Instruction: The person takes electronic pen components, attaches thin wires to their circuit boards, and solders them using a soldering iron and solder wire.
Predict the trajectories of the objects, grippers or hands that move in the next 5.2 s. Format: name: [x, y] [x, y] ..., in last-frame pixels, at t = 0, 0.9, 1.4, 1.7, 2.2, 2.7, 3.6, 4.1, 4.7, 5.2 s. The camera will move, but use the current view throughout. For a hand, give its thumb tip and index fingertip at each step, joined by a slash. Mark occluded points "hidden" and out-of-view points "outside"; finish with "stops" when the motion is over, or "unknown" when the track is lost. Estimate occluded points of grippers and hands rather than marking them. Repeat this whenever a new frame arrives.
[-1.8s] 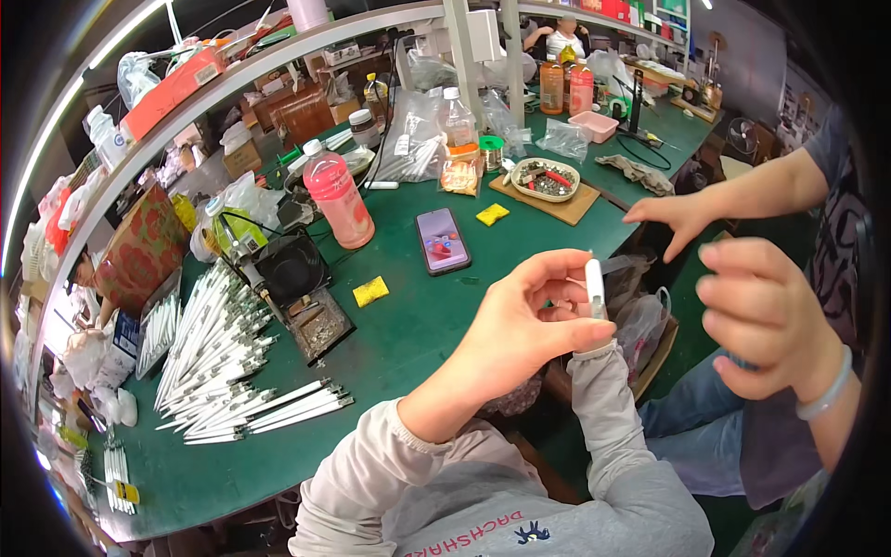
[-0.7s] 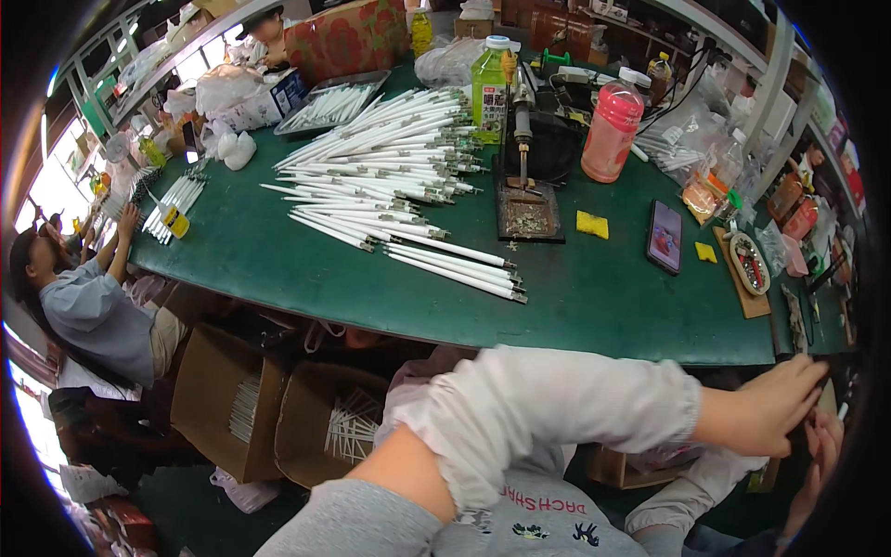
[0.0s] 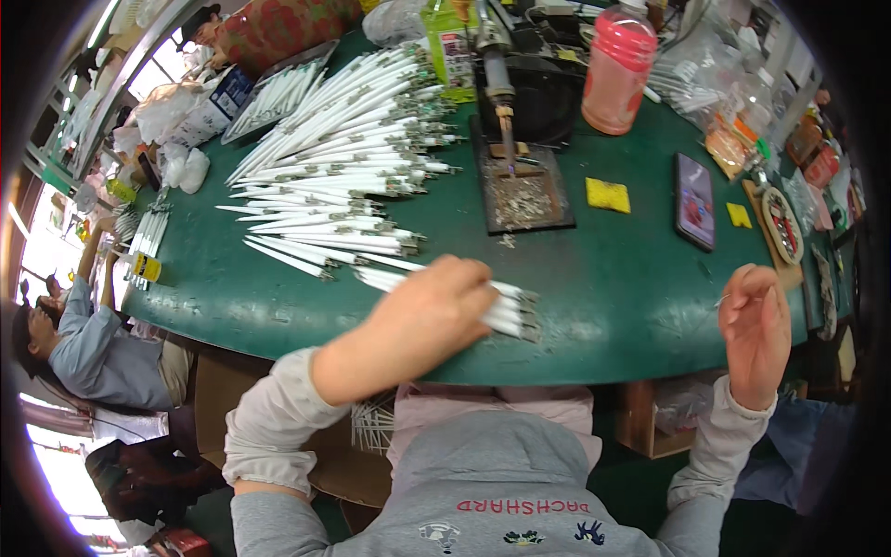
white pen component: hidden [286, 268] [459, 271] [469, 270] [469, 256] [471, 261] [470, 245] [475, 253] [477, 242] [491, 219]
thin solder wire: [720, 301] [527, 311] [516, 298] [533, 293] [543, 280] [546, 293] [549, 265] [547, 276] [544, 252] [568, 244]
left hand: [474, 325]/[489, 292] [303, 291]/[309, 270] [442, 282]/[460, 255] [487, 281]/[497, 260] [491, 271]/[497, 264] [501, 267]/[503, 262] [503, 243]/[504, 243] [502, 258]/[505, 254] [501, 237]/[500, 237] [503, 209]/[501, 214]
right hand: [771, 287]/[746, 282] [545, 316]/[541, 310] [522, 288]/[519, 275] [533, 275]/[531, 263] [538, 268]/[535, 239] [542, 279]/[530, 250] [549, 261]/[537, 223] [545, 266]/[530, 238] [553, 246]/[552, 224] [547, 221]/[554, 215]

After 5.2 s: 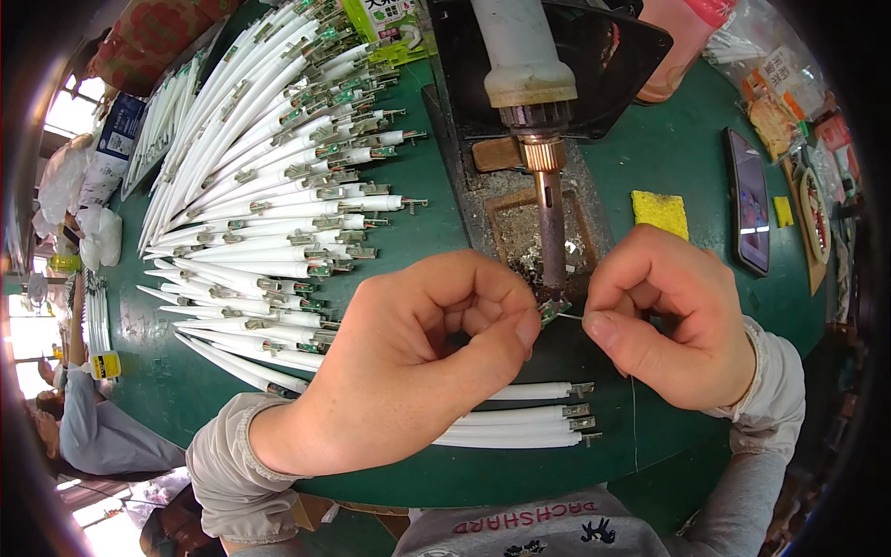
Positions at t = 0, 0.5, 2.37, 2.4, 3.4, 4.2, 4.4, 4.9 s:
white pen component: [501, 340] [512, 335] [513, 334] [513, 335] [507, 389] [452, 387] stops
white pen component: hidden hidden hidden hidden hidden [205, 238] [202, 232] [473, 389]
thin solder wire: [632, 387] [629, 380] [610, 380] [610, 381] [612, 417] [625, 408] [614, 422] [592, 440]
left hand: [524, 326]/[516, 318] [526, 336]/[518, 315] [528, 331]/[519, 314] [529, 331]/[520, 314] [535, 384]/[535, 367] [191, 253]/[191, 236] [194, 253]/[194, 233] [482, 410]/[500, 371]
right hand: [597, 333]/[608, 317] [599, 327]/[611, 307] [586, 325]/[595, 304] [587, 326]/[596, 303] [588, 374]/[584, 352] [587, 385]/[576, 351] [602, 385]/[588, 370] [583, 399]/[591, 383]

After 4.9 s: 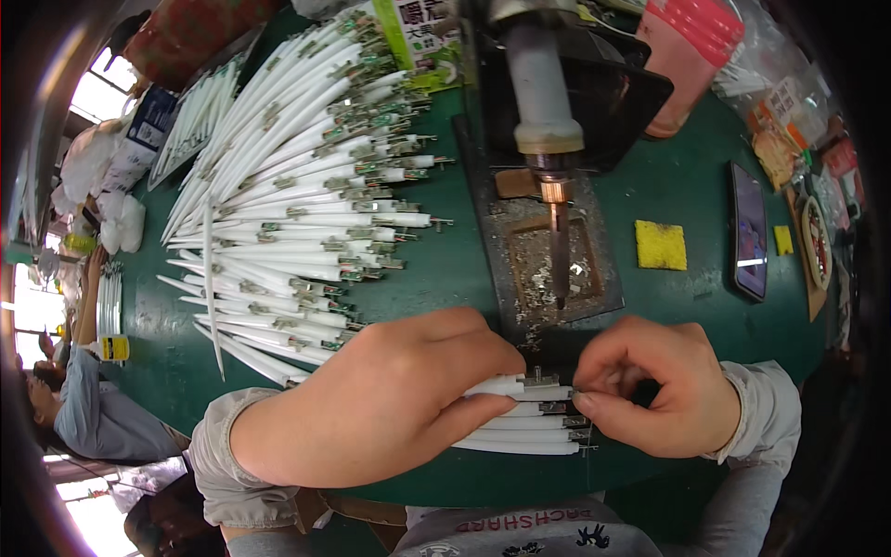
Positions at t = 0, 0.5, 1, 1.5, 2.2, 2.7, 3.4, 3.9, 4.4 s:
white pen component: [487, 387] [487, 395] [494, 371] [515, 330] [512, 326] [509, 329] [503, 369] [512, 349] [518, 330]
thin solder wire: [590, 440] [583, 425] [590, 399] [603, 398] [602, 390] [604, 390] [596, 405] [611, 402] [599, 383]
left hand: [494, 407]/[512, 372] [519, 408]/[529, 371] [531, 384]/[532, 358] [544, 331]/[531, 323] [543, 327]/[530, 314] [527, 333]/[520, 319] [538, 381]/[534, 355] [537, 363]/[530, 341] [544, 337]/[528, 317]
right hand: [584, 403]/[591, 388] [579, 383]/[580, 366] [605, 347]/[599, 319] [594, 344]/[602, 326] [589, 335]/[601, 315] [589, 352]/[601, 323] [574, 363]/[577, 352] [597, 367]/[604, 335] [592, 338]/[602, 316]

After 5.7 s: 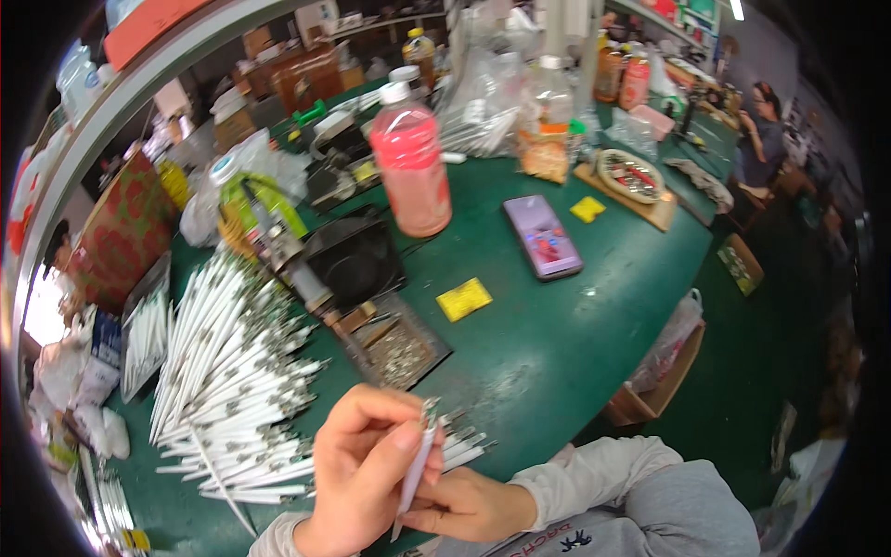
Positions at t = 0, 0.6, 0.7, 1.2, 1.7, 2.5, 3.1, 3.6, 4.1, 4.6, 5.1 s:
white pen component: [416, 466] [446, 466] [416, 467] [415, 439] hidden hidden hidden hidden hidden hidden hidden
bunch of white pen components: [459, 446] [459, 446] [459, 446] [459, 446] [410, 484] outside [442, 543] [447, 548] stops
thin solder wire: hidden hidden hidden hidden hidden [504, 495] [495, 477] hidden hidden hidden hidden
left hand: [409, 423]/[403, 420] [452, 481]/[453, 444] [434, 487]/[436, 448] [408, 461]/[413, 421] [439, 484]/[433, 455] outside [452, 548]/[442, 546] outside outside outside outside
right hand: [404, 519]/[406, 513] [408, 522]/[379, 489] [423, 523]/[394, 489] [466, 541]/[458, 535] [496, 546]/[481, 542] [496, 504]/[499, 491] [492, 482]/[493, 469] [490, 466]/[484, 458] [497, 468]/[495, 456] [494, 458]/[488, 451] [492, 427]/[476, 431]

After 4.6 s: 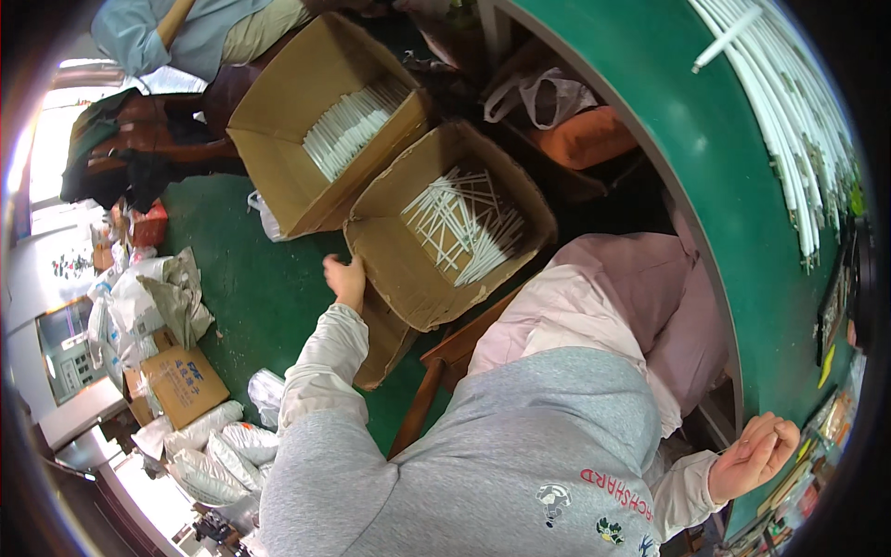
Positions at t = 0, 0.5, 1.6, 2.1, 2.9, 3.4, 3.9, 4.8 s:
white pen component: [729, 35] [729, 35] [729, 35] [712, 27] [819, 340] [818, 346] [815, 345] [823, 332]
worn open cardboard box: [448, 223] [471, 220] [464, 228] [611, 266] hidden hidden hidden hidden
left hand: [356, 258]/[337, 254] [411, 277]/[410, 273] [413, 252]/[407, 251] [723, 20]/outside [812, 348]/[815, 340] [809, 367]/[810, 357] [810, 371]/[811, 360] [823, 349]/[823, 337]
right hand: [774, 433]/[775, 423] [781, 420]/[783, 405] [743, 453]/[725, 450] [750, 450]/[745, 442] [815, 394]/[822, 380] [814, 383]/[818, 375] [800, 381]/[819, 380] [810, 372]/[826, 365]

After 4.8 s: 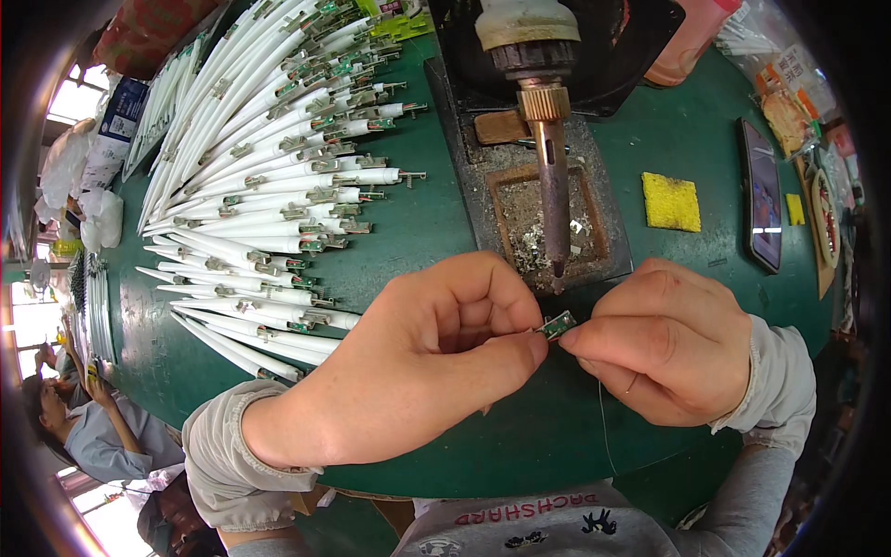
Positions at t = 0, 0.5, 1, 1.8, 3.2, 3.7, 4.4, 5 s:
white pen component: [494, 351] [499, 311] [504, 306] [510, 363] [505, 307] [501, 333] [507, 361] [493, 364]
thin solder wire: [601, 401] [618, 375] [606, 370] [607, 424] [608, 366] [615, 399] [612, 423] [607, 401]
left hand: [536, 349]/[529, 323] [527, 310]/[519, 293] [526, 295]/[521, 283] [540, 372]/[540, 346] [526, 295]/[515, 287] [524, 331]/[526, 309] [543, 379]/[540, 343] [537, 377]/[537, 347]
right hand: [595, 344]/[584, 340] [611, 311]/[623, 289] [603, 308]/[611, 280] [593, 359]/[591, 360] [614, 308]/[617, 288] [586, 335]/[597, 325] [596, 355]/[592, 361] [582, 354]/[604, 323]

